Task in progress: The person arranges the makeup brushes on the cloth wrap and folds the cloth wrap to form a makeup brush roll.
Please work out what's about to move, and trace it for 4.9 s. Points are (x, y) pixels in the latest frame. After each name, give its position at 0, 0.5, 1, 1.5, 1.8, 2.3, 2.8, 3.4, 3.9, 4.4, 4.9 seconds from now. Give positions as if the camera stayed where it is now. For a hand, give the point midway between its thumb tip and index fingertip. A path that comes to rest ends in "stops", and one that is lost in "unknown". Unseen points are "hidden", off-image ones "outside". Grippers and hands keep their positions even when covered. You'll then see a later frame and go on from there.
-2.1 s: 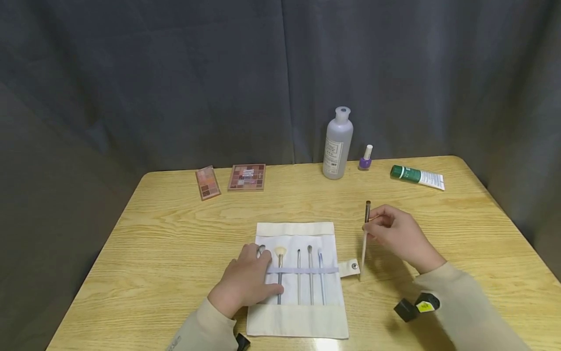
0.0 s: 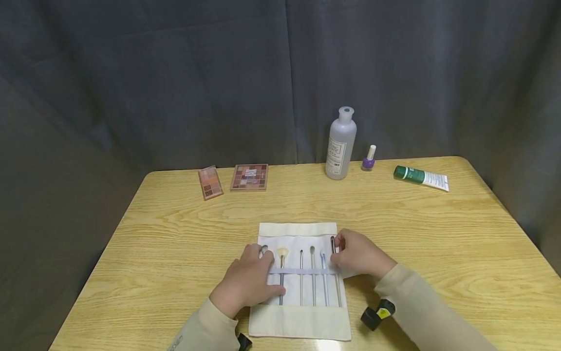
cream cloth brush wrap: (300, 280) (300, 280) (300, 280) (300, 280) (300, 280) (299, 280) (302, 280) (320, 278) (329, 277) (330, 276) (330, 262)
black-tipped makeup brush with beige handle: (336, 270) (337, 275) (337, 278) (337, 281) (337, 282) (336, 276) (339, 276) (338, 242) (333, 239) stops
left hand: (280, 270) (280, 270) (280, 271) (280, 270) (280, 270) (279, 253) (288, 257) (288, 288) (296, 312) (292, 301) (291, 270)
right hand: (333, 250) (332, 255) (332, 254) (333, 258) (333, 251) (302, 309) (298, 341) (343, 302) (359, 304) (366, 308) (366, 271)

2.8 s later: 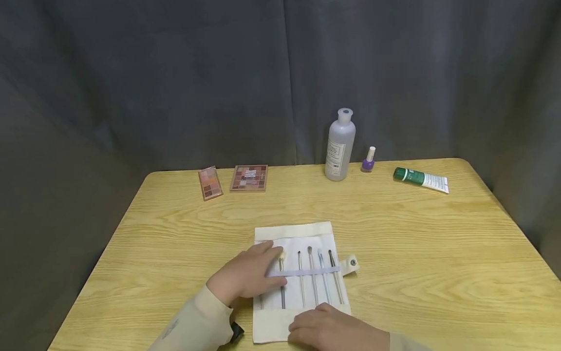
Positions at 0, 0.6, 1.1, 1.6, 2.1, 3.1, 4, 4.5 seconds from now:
cream cloth brush wrap: (300, 281) (318, 279) (327, 278) (328, 277) (328, 263) (328, 263) (329, 257) (328, 255)
black-tipped makeup brush with beige handle: (337, 277) (336, 243) (331, 240) (331, 241) (331, 241) (331, 241) (331, 241) hidden
left hand: (286, 258) (285, 289) (293, 313) (290, 302) (289, 270) (290, 279) (289, 249) (295, 242)
right hand: (295, 342) (340, 304) (357, 306) (363, 309) (363, 272) (367, 281) (364, 246) (362, 242)

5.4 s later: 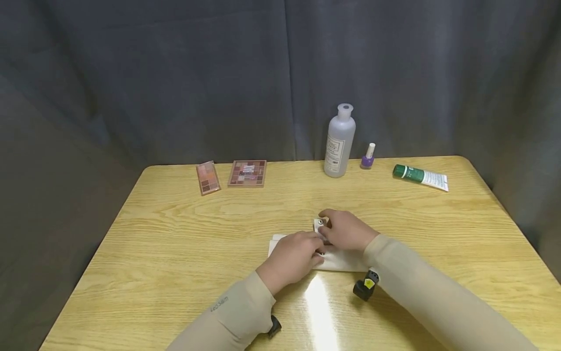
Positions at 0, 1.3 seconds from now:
right hand: (318, 220) (320, 248)

